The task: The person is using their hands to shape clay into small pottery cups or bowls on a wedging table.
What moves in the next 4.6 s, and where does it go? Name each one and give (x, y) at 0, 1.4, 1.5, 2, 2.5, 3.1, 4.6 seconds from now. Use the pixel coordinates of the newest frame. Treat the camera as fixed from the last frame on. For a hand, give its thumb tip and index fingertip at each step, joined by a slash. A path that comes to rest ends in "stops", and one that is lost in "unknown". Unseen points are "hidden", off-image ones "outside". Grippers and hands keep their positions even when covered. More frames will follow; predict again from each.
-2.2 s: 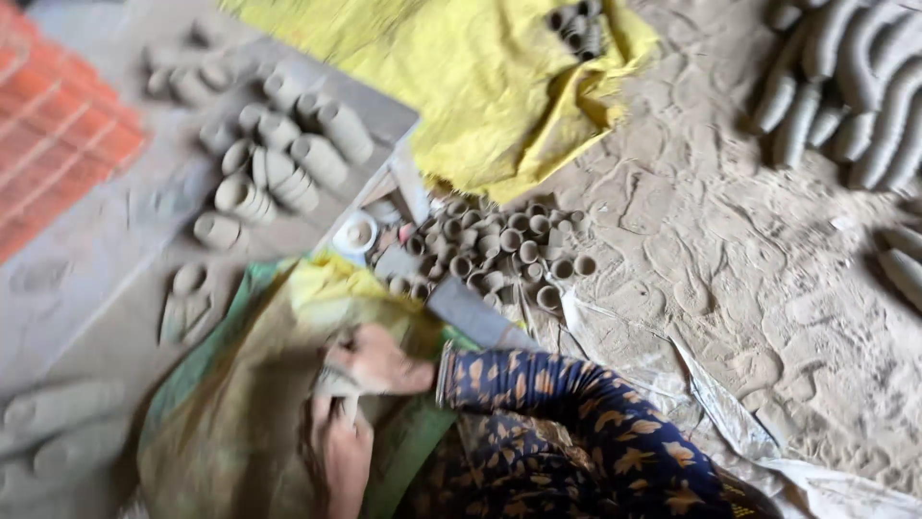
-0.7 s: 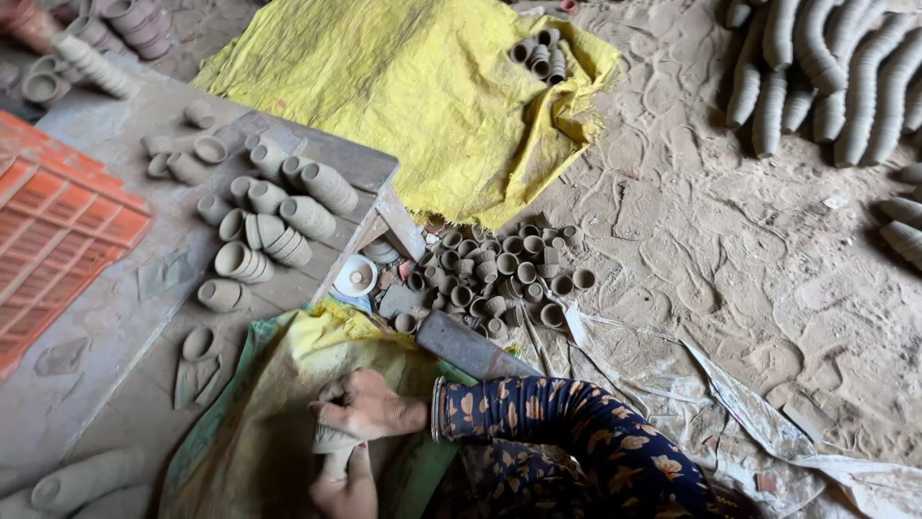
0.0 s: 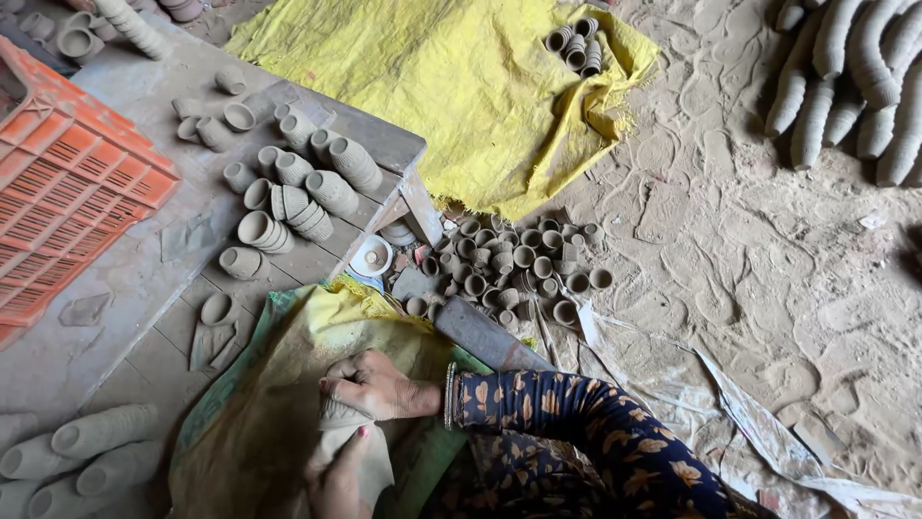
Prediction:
small patterned clay cup: (344, 405) (376, 405) (385, 398) (396, 370) (395, 362) (354, 343) hidden
pale piece of sandpaper: (360, 454) (376, 440) (376, 431) (366, 459) (354, 463) (364, 453) (367, 395)
left hand: (364, 430)/(355, 408) (391, 432)/(390, 421) (386, 427)/(383, 416) (361, 447)/(351, 430) (332, 463)/(328, 442) (346, 451)/(346, 434) (366, 397)/(339, 364)
right hand: (326, 387)/(335, 392) (355, 386)/(358, 390) (371, 382)/(362, 377) (381, 339)/(375, 344) (365, 328)/(365, 366) (357, 306)/(340, 338) (401, 356)/(378, 331)

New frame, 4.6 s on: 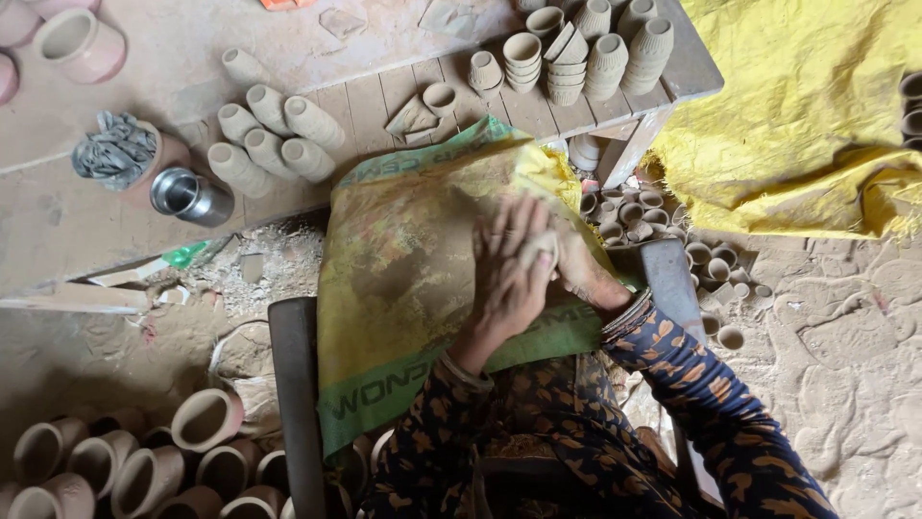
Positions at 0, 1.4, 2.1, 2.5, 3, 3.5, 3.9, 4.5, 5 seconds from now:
small patterned clay cup: hidden hidden hidden hidden (482, 330) (481, 268) (489, 261) (565, 255) (567, 229)
pale piece of sandpaper: (539, 252) (535, 319) (523, 322) (474, 273) (495, 264) (452, 253) (455, 264) (443, 272) (454, 276)
left hand: (538, 253)/(538, 210) (543, 297)/(545, 263) (526, 296)/(529, 266) (484, 254)/(489, 227) (460, 250)/(489, 231) (412, 246)/(420, 217) (429, 248)/(436, 218) (421, 261)/(427, 237) (436, 265)/(437, 244)
right hand: (557, 247)/(554, 212) (530, 289)/(515, 268) (505, 292)/(491, 288) (499, 292)/(493, 276) (477, 338)/(481, 312) (491, 274)/(488, 230) (489, 286)/(478, 247) (575, 219)/(533, 246) (584, 182)/(535, 212)

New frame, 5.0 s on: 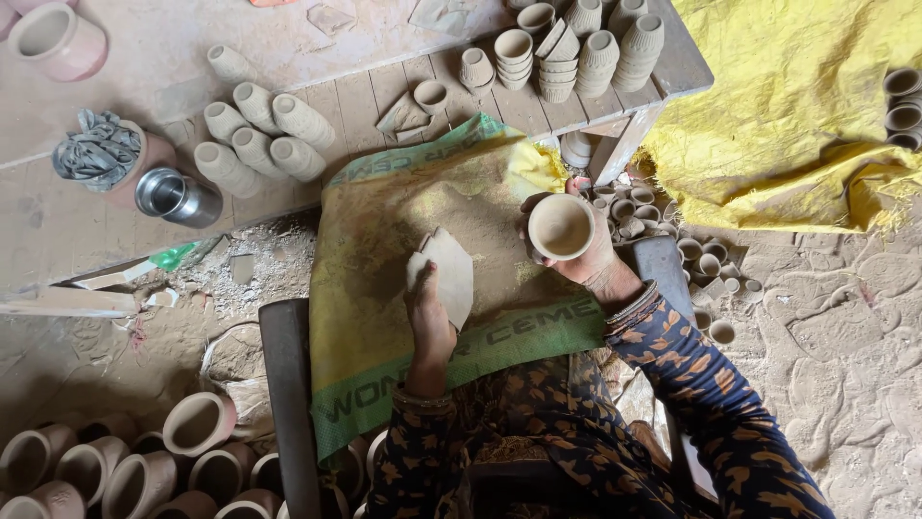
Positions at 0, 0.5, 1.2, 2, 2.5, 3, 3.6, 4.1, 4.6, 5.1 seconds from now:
small patterned clay cup: (560, 228) (581, 255) (542, 221) (533, 228) (523, 259) (509, 253) (509, 269) (509, 270) (509, 278) (508, 233)
pale piece of sandpaper: (447, 275) (454, 278) (458, 277) (472, 267) (510, 284) (488, 266) (518, 300) (510, 289) (496, 295) (440, 262)
left hand: (429, 265)/(430, 243) (435, 265)/(438, 240) (442, 264)/(440, 240) (479, 277)/(471, 247) (529, 284)/(533, 283) (516, 271)/(521, 259) (527, 287)/(523, 268) (531, 298)/(523, 283) (494, 296)/(500, 283) (420, 262)/(423, 232)
right hand: (577, 180)/(529, 211) (580, 206)/(549, 245) (557, 189)/(541, 194) (547, 192)/(535, 205) (523, 226)/(510, 242) (519, 238)/(512, 227) (518, 229)/(494, 256) (515, 240)/(490, 265) (506, 244)/(499, 262) (516, 249)/(501, 217)

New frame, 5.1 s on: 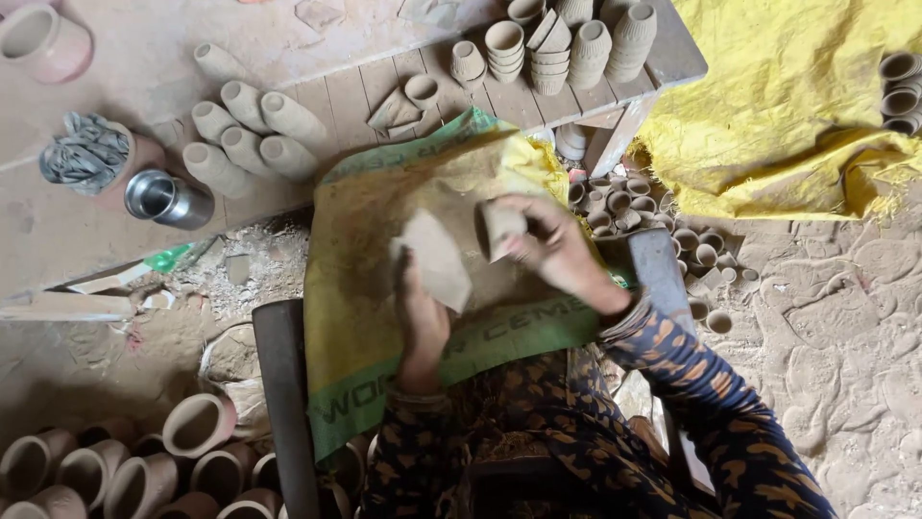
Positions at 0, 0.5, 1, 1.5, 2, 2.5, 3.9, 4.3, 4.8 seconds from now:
small patterned clay cup: (503, 229) (549, 256) (541, 255) (521, 226) (520, 211) (497, 250) hidden (533, 264) (534, 279)
pale piece of sandpaper: (435, 259) (456, 278) (463, 280) (466, 281) (468, 284) (461, 266) hidden (444, 249) (492, 254)
left hand: (415, 260)/(418, 230) (439, 266)/(438, 243) (449, 268)/(449, 257) (449, 268)/(463, 261) (450, 271)/(464, 262) (441, 268)/(458, 215) (483, 218)/(464, 174) (411, 231)/(425, 182) (507, 237)/(486, 184)
right hand: (511, 245)/(496, 214) (545, 205)/(505, 242) (550, 207)/(510, 228) (559, 190)/(510, 182) (552, 190)/(517, 196) (515, 269)/(502, 252) (507, 276)/(503, 270) (547, 223)/(535, 235) (536, 246)/(530, 265)

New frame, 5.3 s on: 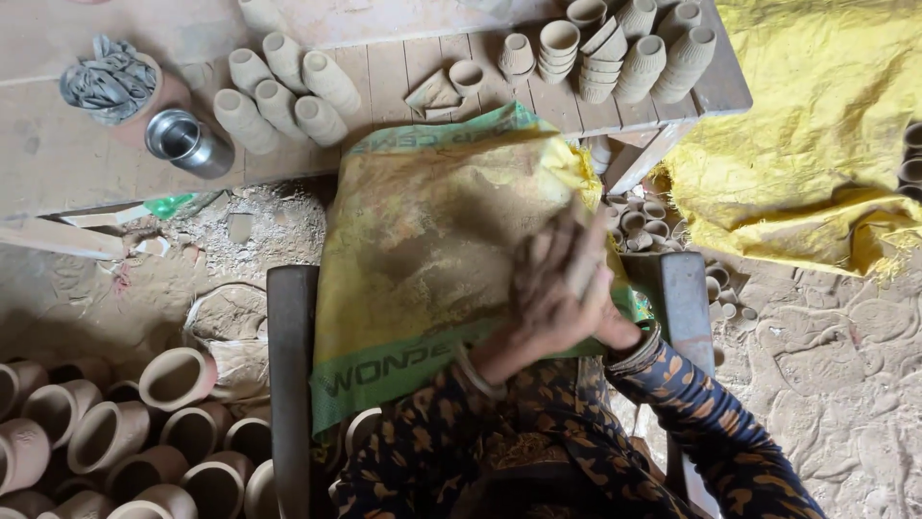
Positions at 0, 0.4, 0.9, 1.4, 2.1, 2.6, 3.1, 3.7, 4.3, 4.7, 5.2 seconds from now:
small patterned clay cup: (560, 276) (566, 267) (551, 265) (535, 262) (564, 288) (570, 284) (552, 279) (569, 264) (568, 267) (567, 269) (571, 275)
pale piece of sandpaper: (585, 264) (561, 264) (534, 265) (510, 265) hidden hidden (483, 242) (506, 222) (505, 219) (504, 217) (525, 240)
left hand: (584, 239)/(569, 187) (510, 221)/(491, 177) (592, 263)/(594, 210) (494, 220)/(508, 186) (562, 229)/(560, 180) (559, 232)/(560, 181) (469, 217)/(480, 183) (487, 244)/(501, 185) (606, 259)/(607, 214) (497, 224)/(495, 180) (504, 263)/(521, 209)
right hand: (557, 241)/(537, 217) (574, 229)/(563, 234) (611, 271)/(599, 234) (556, 259)/(542, 243) (574, 244)/(556, 232) (583, 242)/(568, 224) (561, 235)/(548, 242) (598, 216)/(578, 228) (625, 272)/(627, 214) (573, 231)/(561, 241) (612, 221)/(584, 246)

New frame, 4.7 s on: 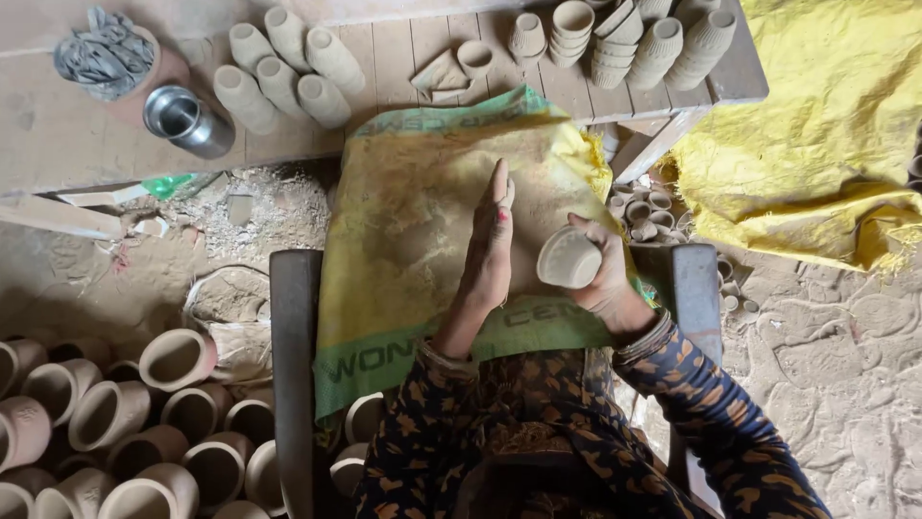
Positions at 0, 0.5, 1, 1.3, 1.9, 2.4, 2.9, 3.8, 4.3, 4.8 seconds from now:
small patterned clay cup: (569, 258) (573, 264) (585, 265) (582, 270) (552, 251) (572, 264) (569, 263) (563, 261) (560, 282) (563, 271)
pale piece of sandpaper: (509, 202) (531, 226) (527, 239) (524, 246) (520, 259) (508, 219) (507, 231) (504, 253) hidden hidden
left hand: (501, 208)/(500, 163) (509, 250)/(527, 194) (571, 268)/(569, 213) (581, 273)/(588, 219) (492, 233)/(519, 195) (492, 241)/(508, 189) (599, 252)/(602, 209) (482, 231)/(504, 184) (562, 237)/(566, 186) (489, 214)/(486, 168)
right hand: (577, 219)/(565, 229) (618, 210)/(588, 234) (635, 210)/(582, 245) (621, 215)/(569, 224) (578, 235)/(562, 215) (609, 216)/(586, 235) (594, 234)/(566, 262) (596, 220)/(576, 227) (582, 245)/(561, 239) (576, 231)/(565, 235)

